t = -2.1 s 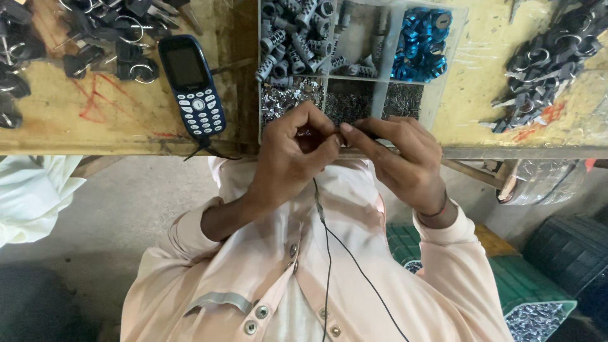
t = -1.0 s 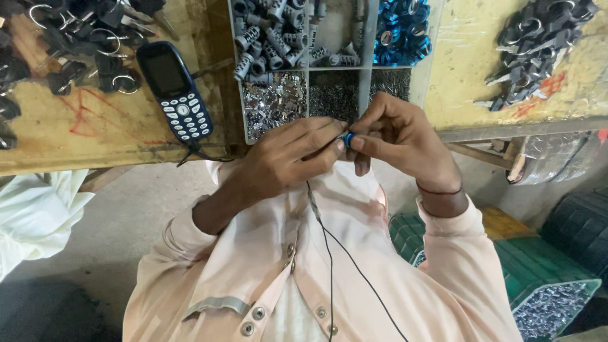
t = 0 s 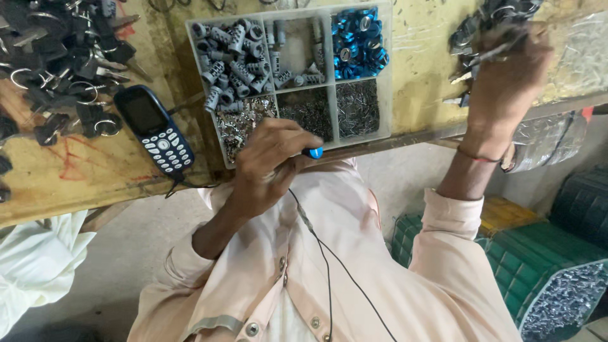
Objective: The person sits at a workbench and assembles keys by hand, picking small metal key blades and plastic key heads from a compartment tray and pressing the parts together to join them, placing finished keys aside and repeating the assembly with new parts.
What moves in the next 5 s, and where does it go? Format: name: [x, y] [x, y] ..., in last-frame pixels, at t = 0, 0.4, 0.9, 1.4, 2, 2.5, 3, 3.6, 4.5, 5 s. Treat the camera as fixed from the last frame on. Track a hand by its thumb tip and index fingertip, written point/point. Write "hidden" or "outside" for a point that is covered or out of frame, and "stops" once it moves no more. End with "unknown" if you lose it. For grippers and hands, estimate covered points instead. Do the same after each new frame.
grey lock cylinder: [306, 152] [314, 156] [315, 160] [413, 41] stops
blue metal lock cap: [316, 152] [323, 154] [324, 160] [410, 52] stops
pair of black-headed keys on a ring: [499, 48] [347, 151] [332, 160] [408, 68] stops
left hand: [310, 156]/[315, 140] [314, 159]/[315, 141] [327, 167]/[321, 143] [267, 144]/[257, 138] [256, 140]/[252, 133] [288, 141]/[291, 131] [280, 134]/[278, 127] [303, 140]/[304, 129] [306, 147]/[305, 139] [309, 148]/[306, 141]
right hand: [535, 35]/[499, 43] [354, 147]/[344, 134] [335, 158]/[323, 122] [384, 90]/[382, 78] [306, 129]/[304, 117] [317, 118]/[315, 112] [297, 131]/[298, 119] [329, 133]/[326, 129] [333, 126]/[338, 115] [345, 138]/[349, 131]

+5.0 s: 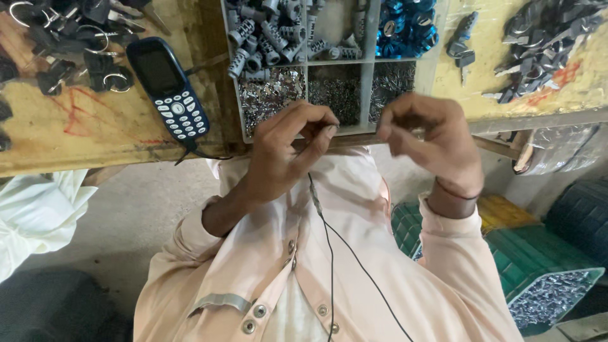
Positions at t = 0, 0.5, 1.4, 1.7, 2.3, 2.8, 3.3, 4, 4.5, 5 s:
grey lock cylinder: [344, 52] [344, 52] hidden hidden [343, 112] [335, 120] [328, 130] [324, 127] [339, 126] [336, 129]
blue metal lock cap: hidden hidden hidden hidden hidden hidden hidden hidden [376, 109] [348, 127]
left hand: [331, 132]/[330, 124] [335, 144]/[336, 134] [325, 132]/[330, 128] [325, 139]/[327, 132] [316, 119]/[322, 116] [322, 127]/[321, 125] [320, 135]/[311, 133] [324, 135]/[322, 122] [332, 141]/[338, 132] [332, 147]/[328, 141]
right hand: [371, 126]/[375, 118] [351, 152]/[355, 144] [343, 42]/[343, 33] [352, 51]/[343, 36] [350, 119]/[366, 102] [344, 120]/[337, 102] [341, 122]/[338, 115] [376, 96]/[368, 95] [388, 101]/[383, 103] [355, 130]/[348, 117]

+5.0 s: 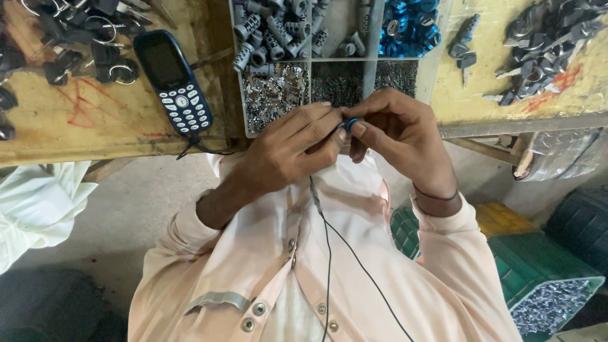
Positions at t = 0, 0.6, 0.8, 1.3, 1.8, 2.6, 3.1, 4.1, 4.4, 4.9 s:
grey lock cylinder: [470, 27] [470, 27] [460, 33] [352, 108] [317, 90] hidden hidden hidden hidden hidden
blue metal lock cap: [465, 39] [465, 39] [466, 44] [356, 116] [326, 93] hidden hidden hidden hidden hidden
pair of black-headed keys on a ring: [463, 57] [463, 57] [482, 60] [368, 131] [346, 109] hidden hidden hidden hidden hidden
grey lock cylinder: [340, 126] [334, 143] [334, 134] [330, 130] hidden hidden hidden hidden hidden hidden
blue metal lock cap: [351, 125] [344, 145] [345, 135] [340, 130] [336, 124] hidden hidden hidden hidden hidden
left hand: [335, 144]/[331, 138] [341, 152]/[345, 133] [339, 138]/[347, 121] [332, 135]/[337, 112] [337, 135]/[335, 112] [286, 113]/[275, 112] [288, 120]/[284, 109] [327, 126]/[332, 112] [328, 126]/[327, 109] [329, 138]/[332, 129]
right hand: [358, 128]/[352, 115] [431, 102]/[443, 70] [471, 71]/[502, 56] [365, 140]/[402, 129] [331, 147]/[355, 116] [333, 106]/[343, 97] [329, 107]/[339, 99] [349, 114]/[338, 121] [348, 119]/[350, 115] [347, 130]/[346, 109]

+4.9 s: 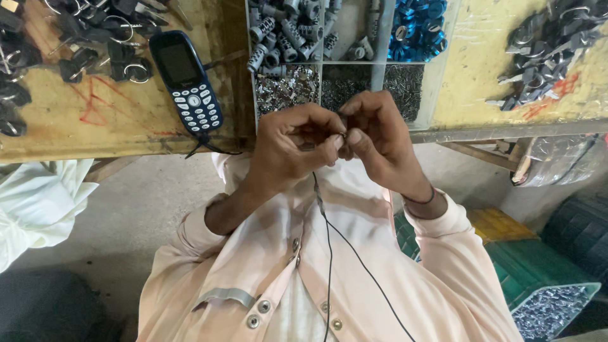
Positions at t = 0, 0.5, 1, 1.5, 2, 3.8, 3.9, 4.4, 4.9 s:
grey lock cylinder: hidden hidden hidden hidden hidden hidden hidden [354, 98] [344, 129]
left hand: [338, 139]/[340, 130] [336, 129]/[335, 124] [340, 135]/[338, 129] [337, 131]/[342, 125] [336, 132]/[340, 126] [325, 124]/[328, 123] [325, 123]/[328, 121] [323, 128]/[328, 125] [335, 134]/[325, 136]
right hand: [354, 132]/[354, 112] [386, 106]/[396, 101] [411, 98]/[415, 92] [350, 140]/[356, 133] [349, 136]/[356, 128] unknown

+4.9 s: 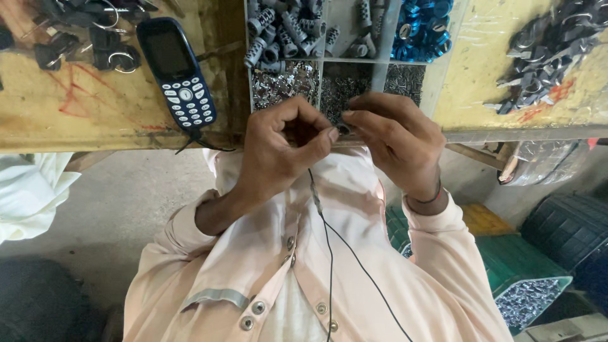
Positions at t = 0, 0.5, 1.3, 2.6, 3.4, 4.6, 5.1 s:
grey lock cylinder: [343, 128] [334, 125] [342, 123] [327, 129] [335, 134] [461, 54] [461, 54]
blue metal lock cap: hidden hidden [413, 75] [337, 131] [344, 134] [465, 64] [465, 64]
pair of black-headed keys on a ring: hidden hidden hidden hidden [373, 131] [467, 83] [467, 83]
left hand: [334, 134]/[323, 135] [335, 129]/[326, 124] [332, 139]/[345, 129] [332, 131]/[345, 119] [339, 137]/[351, 121] [285, 111]/[281, 105] [287, 114]/[289, 105]
right hand: [354, 122]/[353, 112] [352, 124]/[348, 114] [423, 74]/[420, 68] unknown

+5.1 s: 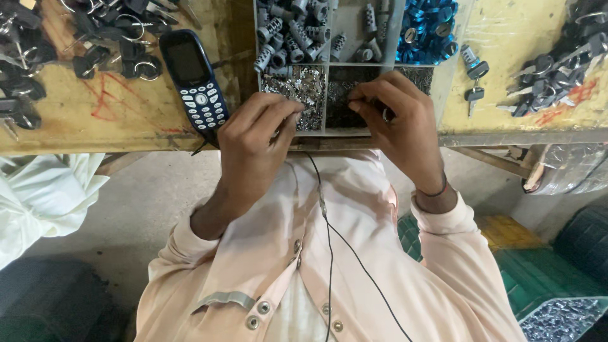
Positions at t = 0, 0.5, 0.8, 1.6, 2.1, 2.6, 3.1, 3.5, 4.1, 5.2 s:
left hand: [295, 118]/[297, 109] [334, 123]/[342, 109] [314, 114]/[318, 104] [342, 123]/[343, 110] [346, 120]/[349, 108] [345, 127]/[349, 117] [339, 126]/[341, 122] [343, 129]/[342, 125] [354, 138]/[359, 132] [341, 134]/[343, 132]
right hand: [355, 106]/[356, 95] [371, 120]/[373, 113] [336, 112]/[344, 100] [368, 109]/[371, 109] [365, 113]/[366, 109] [357, 121]/[369, 106] [398, 109]/[405, 104] [406, 106]/[412, 98] [369, 145]/[375, 135] [375, 26]/[389, 5]

